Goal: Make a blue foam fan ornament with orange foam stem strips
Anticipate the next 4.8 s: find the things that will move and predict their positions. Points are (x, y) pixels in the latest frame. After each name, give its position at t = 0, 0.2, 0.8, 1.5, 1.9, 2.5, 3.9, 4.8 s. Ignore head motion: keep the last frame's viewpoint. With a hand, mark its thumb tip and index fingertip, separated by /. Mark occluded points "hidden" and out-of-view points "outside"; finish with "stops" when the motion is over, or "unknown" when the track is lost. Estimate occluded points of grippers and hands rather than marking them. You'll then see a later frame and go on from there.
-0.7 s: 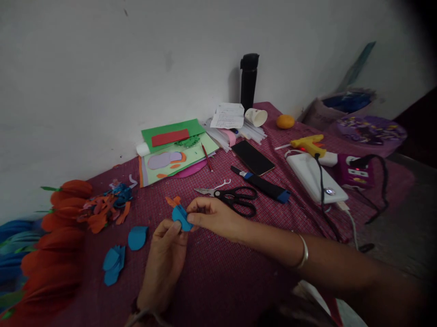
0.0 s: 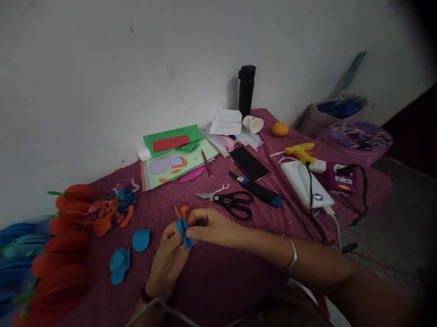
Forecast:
blue foam fan ornament with orange stem strips: (184, 231) (187, 228) (182, 230) (177, 233) (179, 229) (177, 234) (177, 234) (175, 228)
yellow hot glue gun: (300, 151) (300, 151) (300, 151) (324, 119) (232, 224) (231, 228) (231, 241) (226, 250)
right hand: (184, 235)/(191, 232) (184, 231)/(190, 229) (278, 158)/(277, 159) (309, 132)/(294, 137) (223, 226)/(208, 210) (225, 232)/(211, 212) (224, 255)/(210, 227) (219, 267)/(205, 232)

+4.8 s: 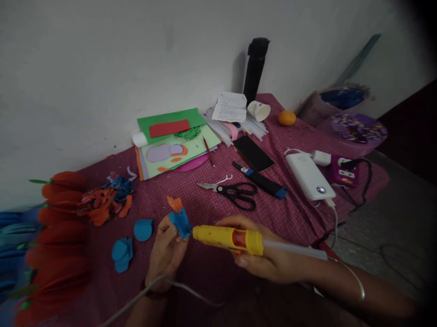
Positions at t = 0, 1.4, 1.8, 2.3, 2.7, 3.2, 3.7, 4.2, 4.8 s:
blue foam fan ornament with orange stem strips: (180, 222) (193, 227) (193, 228) (193, 229) (193, 229) (194, 226) (201, 228) stops
yellow hot glue gun: (229, 239) (212, 211) (212, 212) (212, 212) (213, 212) (213, 211) (216, 208) (214, 208) (222, 218)
left hand: (177, 225)/(176, 227) (191, 234)/(186, 239) (191, 234)/(187, 238) (190, 235)/(185, 242) (190, 235)/(185, 242) (193, 232)/(188, 239) (198, 235)/(196, 238) (202, 238)/(201, 238) (200, 232)/(195, 237)
right hand: (235, 264)/(217, 228) (202, 249)/(206, 228) (201, 251)/(189, 211) (203, 249)/(193, 220) (203, 246)/(192, 217) (202, 235)/(197, 198) (206, 227)/(209, 188) (207, 226)/(208, 190) (206, 243)/(217, 190)

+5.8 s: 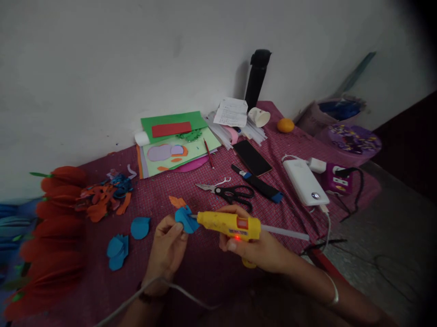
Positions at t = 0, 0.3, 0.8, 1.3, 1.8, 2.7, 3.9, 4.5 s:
blue foam fan ornament with orange stem strips: (185, 218) (185, 224) (181, 224) (184, 228) (182, 225) (185, 219) (198, 228) (198, 228)
yellow hot glue gun: (232, 227) (229, 242) (229, 259) (229, 256) (232, 256) (234, 213) (219, 216) (220, 215)
left hand: (183, 224)/(178, 232) (183, 228)/(177, 234) (180, 229)/(176, 232) (184, 231)/(178, 233) (181, 227)/(178, 230) (183, 223)/(178, 231) (194, 233)/(188, 239) (194, 233)/(188, 238)
right hand: (225, 246)/(219, 216) (220, 267)/(214, 221) (220, 286)/(210, 234) (221, 285)/(210, 233) (226, 283)/(213, 234) (220, 235)/(223, 197) (211, 242)/(201, 207) (210, 238)/(201, 206)

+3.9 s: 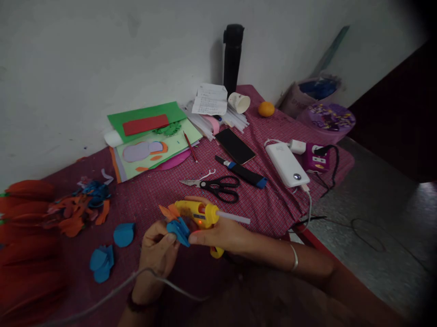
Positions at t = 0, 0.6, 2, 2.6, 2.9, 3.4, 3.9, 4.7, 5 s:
blue foam fan ornament with orange stem strips: (178, 229) (178, 229) (191, 230) (187, 229) (177, 221) (170, 219) (168, 221) (168, 222) (160, 219)
yellow hot glue gun: (199, 213) (199, 213) (204, 208) (208, 212) (218, 222) (216, 227) (215, 235) (213, 245) (219, 233)
left hand: (175, 235)/(171, 241) (176, 234)/(171, 240) (189, 238)/(188, 243) (182, 232)/(178, 242) (173, 225)/(169, 236) (165, 224)/(161, 236) (166, 227)/(162, 237) (164, 228)/(160, 235) (158, 225)/(154, 224)
right hand: (188, 243)/(179, 207) (187, 240)/(179, 205) (194, 226)/(193, 189) (193, 236)/(200, 187) (214, 245)/(202, 195) (212, 251)/(198, 206) (209, 271)/(194, 216) (210, 293)/(191, 223) (221, 267)/(195, 217)

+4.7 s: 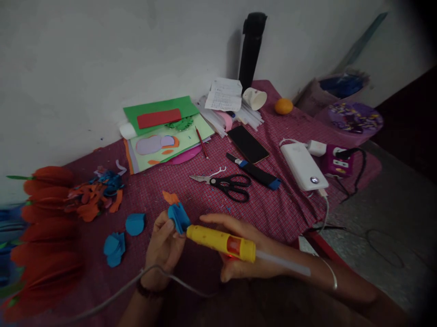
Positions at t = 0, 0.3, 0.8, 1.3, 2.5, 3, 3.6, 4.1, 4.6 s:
blue foam fan ornament with orange stem strips: (178, 216) (171, 212) (177, 216) (178, 218) hidden (169, 215) (183, 218) (185, 221) (177, 219)
yellow hot glue gun: (224, 243) (231, 232) (235, 233) (232, 240) (238, 209) (234, 210) (219, 205) (212, 212) (231, 209)
left hand: (175, 222)/(170, 228) (169, 218)/(165, 217) (174, 222)/(169, 231) (174, 224)/(169, 232) unknown
right hand: (220, 291)/(202, 219) (234, 267)/(207, 214) (232, 265)/(210, 210) (224, 281)/(208, 215) (253, 195)/(228, 224) (243, 212)/(215, 213) (198, 233)/(210, 181) (192, 254)/(204, 183) (224, 221)/(215, 188)

